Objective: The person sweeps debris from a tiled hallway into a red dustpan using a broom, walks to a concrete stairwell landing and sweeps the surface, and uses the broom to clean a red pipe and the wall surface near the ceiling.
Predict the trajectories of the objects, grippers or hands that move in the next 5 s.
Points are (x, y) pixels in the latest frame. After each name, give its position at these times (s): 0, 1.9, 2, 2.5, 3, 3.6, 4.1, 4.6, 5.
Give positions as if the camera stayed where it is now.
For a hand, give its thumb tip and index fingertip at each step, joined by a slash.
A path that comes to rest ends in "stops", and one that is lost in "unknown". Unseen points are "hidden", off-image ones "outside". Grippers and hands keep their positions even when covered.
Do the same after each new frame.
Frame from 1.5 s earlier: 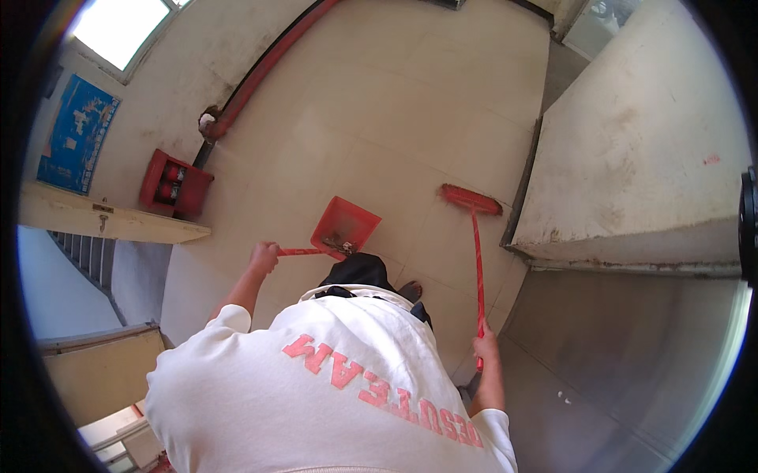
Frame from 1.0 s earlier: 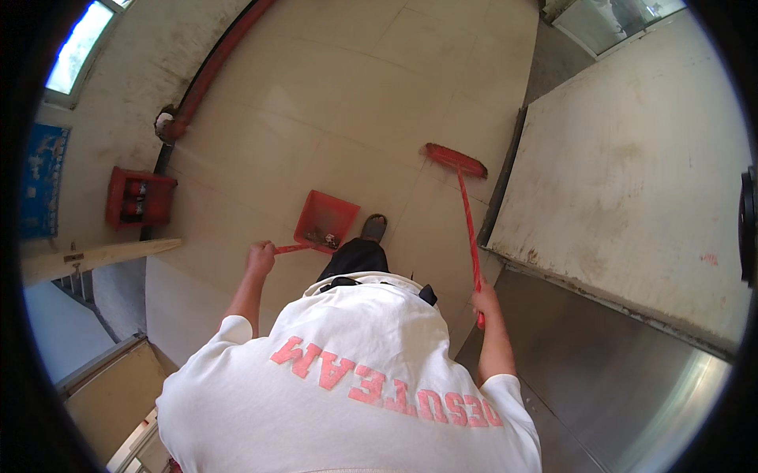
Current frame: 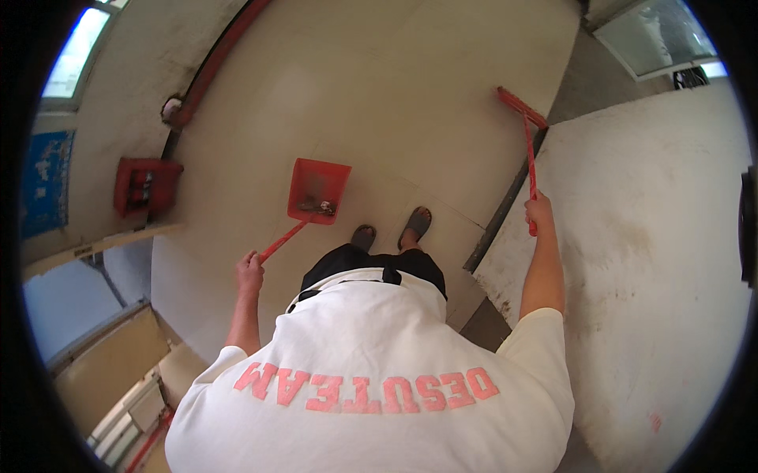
red broom: (528, 134) (329, 150) (319, 146) (275, 148) (410, 191) (396, 67) (411, 59) (479, 154) (502, 108)
red long-handled dustpan: (317, 192) (289, 260) (289, 261) (291, 284) (280, 271) (280, 230) (311, 209) (348, 134) (377, 76)
left hand: (256, 254)/(256, 250) (282, 324)/(283, 322) (283, 326)/(284, 324) (285, 353)/(285, 350) (269, 334)/(271, 332) (261, 314)/(261, 311) (271, 289)/(267, 287) (281, 168)/(277, 167) (311, 101)/(309, 100)
right hand: (527, 204)/(529, 193) (461, 225)/(446, 204) (445, 212)/(431, 191) (356, 180)/(346, 164) (553, 264)/(539, 240) (477, 131)/(472, 117) (477, 131)/(472, 114) (500, 293)/(507, 273) (494, 237)/(503, 223)

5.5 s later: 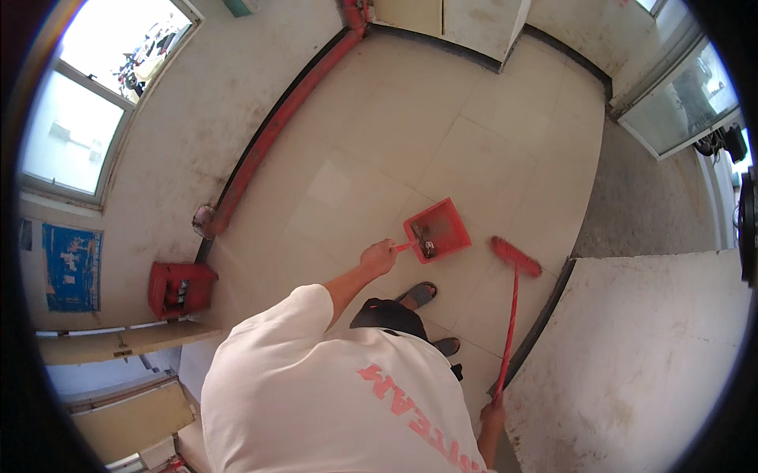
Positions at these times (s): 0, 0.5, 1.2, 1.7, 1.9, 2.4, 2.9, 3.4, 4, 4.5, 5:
red broom: (515, 293) (489, 332) (498, 333) (495, 316) (495, 305) (481, 334) (469, 307) (468, 337) (480, 315) (513, 283) (476, 312)
red long-handled dustpan: (436, 232) (435, 235) (447, 240) (461, 229) (470, 228) (474, 249) (483, 269) (484, 270) (475, 257) stops
left hand: (393, 248)/(391, 244) (412, 235)/(408, 234) (415, 224)/(408, 228) (427, 199)/(423, 198) (439, 201)/(435, 199) (457, 225)/(450, 216) (469, 247)/(460, 241) (469, 251)/(465, 242) (462, 232)/(454, 224) (457, 213)/(448, 211) (455, 205)/(448, 203)
right hand: (491, 405)/(500, 392) (436, 421)/(451, 413) (429, 378)/(448, 372) (409, 380)/(429, 374) (420, 373)/(441, 363) (382, 388)/(404, 387) (377, 369)/(397, 364) (390, 362)/(409, 364) (400, 348)/(423, 348) (427, 336)/(451, 330) (382, 380)/(397, 374)

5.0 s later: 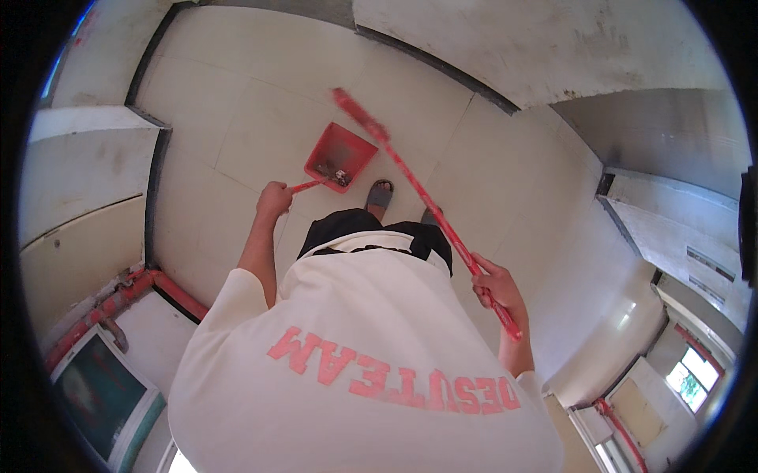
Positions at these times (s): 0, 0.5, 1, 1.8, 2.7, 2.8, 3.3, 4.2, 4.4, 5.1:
red broom: (402, 166) (531, 251) (463, 186) (388, 164) (354, 149) (345, 138) (263, 120) (187, 143) (184, 155) (161, 187)
red long-handled dustpan: (340, 158) (344, 156) (339, 155) (326, 165) (291, 260) (286, 260) (255, 262) (232, 254) (227, 265) (207, 276)
left hand: (288, 190)/(288, 196) (279, 182)/(278, 186) (280, 177)/(279, 178) (299, 176)/(286, 175) (318, 301)/(320, 302) (315, 303)/(317, 303) (284, 306)/(287, 305) (257, 297)/(257, 292) (253, 293)/(251, 289) (231, 296)/(231, 291)
right hand: (476, 278)/(473, 255) (524, 276)/(526, 280) (468, 240)/(472, 225) (445, 228)/(437, 205) (467, 197)/(445, 175) (461, 189)/(438, 168) (363, 124)/(341, 111) (244, 95)/(232, 100) (238, 97)/(225, 104) (182, 125)/(177, 127)

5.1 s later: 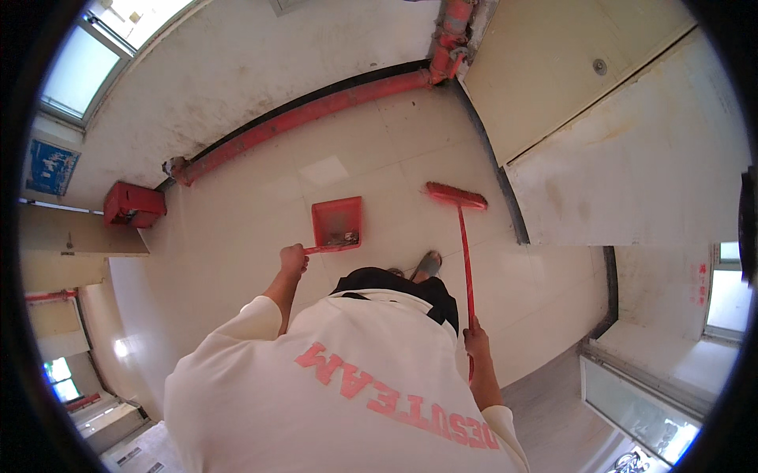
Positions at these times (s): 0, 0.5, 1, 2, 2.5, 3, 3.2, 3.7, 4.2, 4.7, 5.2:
red broom: (463, 233) (463, 168) (455, 109) (456, 91) (450, 89) (450, 97) (450, 87) (446, 89) (454, 103) (457, 105) (452, 87)
red long-handled dustpan: (338, 225) (347, 210) (345, 199) (352, 186) (354, 187) (354, 185) (351, 188) (349, 197) (349, 200) (350, 198) (352, 188)
left hand: (299, 245)/(303, 251) (306, 237)/(308, 240) (310, 243)/(316, 246) (319, 233)/(322, 233) (322, 237)/(325, 238) (320, 236)/(323, 238) (315, 238)/(319, 240) (321, 255)/(322, 257) (328, 256)/(326, 262) (328, 256)/(328, 261) (330, 243)/(331, 249)
right hand: (467, 329)/(476, 314) (495, 252)/(498, 238) (499, 162)/(498, 155) (512, 146)/(509, 140) (501, 138)/(500, 135) (505, 154)/(503, 147) (503, 143)/(501, 137) (495, 138)/(493, 134) (514, 162)/(512, 156) (520, 167)/(517, 159) (508, 144)/(507, 133)

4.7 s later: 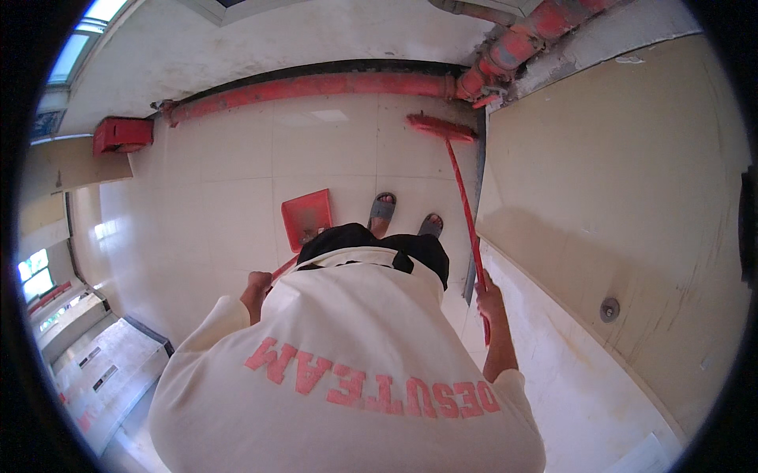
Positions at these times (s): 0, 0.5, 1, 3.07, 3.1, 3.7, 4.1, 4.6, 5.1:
red broom: (456, 167) (459, 147) (451, 172) (445, 191) (445, 191) (442, 190) (446, 191) (454, 190) (454, 188)
red long-handled dustpan: (307, 219) (308, 215) (309, 217) (319, 172) (320, 170) (320, 172) (324, 174) (326, 209) (301, 271)
left hand: (269, 277)/(269, 279) (271, 271)/(272, 276) (271, 280)/(271, 282) (269, 226)/(265, 231) (270, 224)/(266, 229) (275, 215)/(273, 219) (279, 216)/(274, 221) (284, 285)/(281, 295) (302, 328)/(302, 339)
right hand: (478, 279)/(484, 264) (480, 251)/(488, 235) (463, 281)/(471, 267) (454, 300)/(459, 292) (454, 300)/(459, 292) (451, 296)/(454, 298) (456, 281)/(462, 273) (462, 271)/(460, 271) (471, 246)/(477, 247)

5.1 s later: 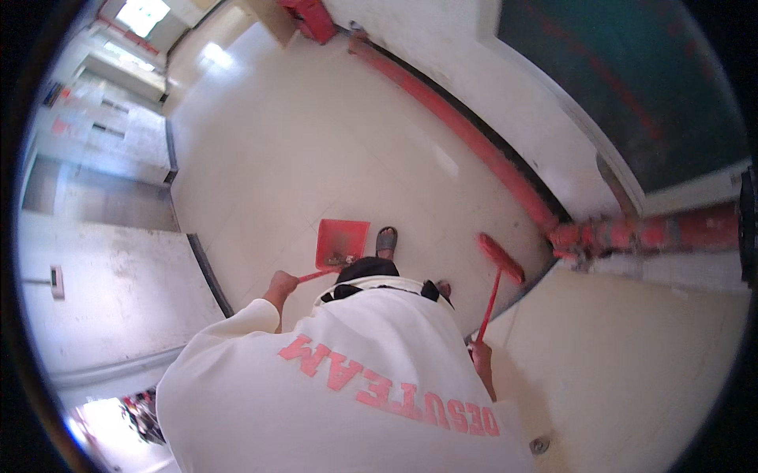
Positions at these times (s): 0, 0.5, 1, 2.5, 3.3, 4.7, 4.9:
red broom: (494, 292) (491, 250) (403, 164) (266, 72) (228, 57) (231, 25) (234, 17)
red long-handled dustpan: (341, 245) (308, 217) (280, 216) (220, 127) (199, 110) (206, 51) (210, 42)
left hand: (298, 280)/(289, 287) (287, 260)/(284, 267) (275, 271)/(279, 275) (210, 157)/(214, 161) (186, 128)/(190, 130) (190, 63)/(191, 65) (197, 53)/(198, 54)
right hand: (468, 340)/(471, 345) (498, 295)/(500, 297) (434, 204)/(437, 208) (276, 76)/(278, 75) (235, 58)/(237, 58) (230, 30)/(230, 30) (232, 24)/(233, 24)

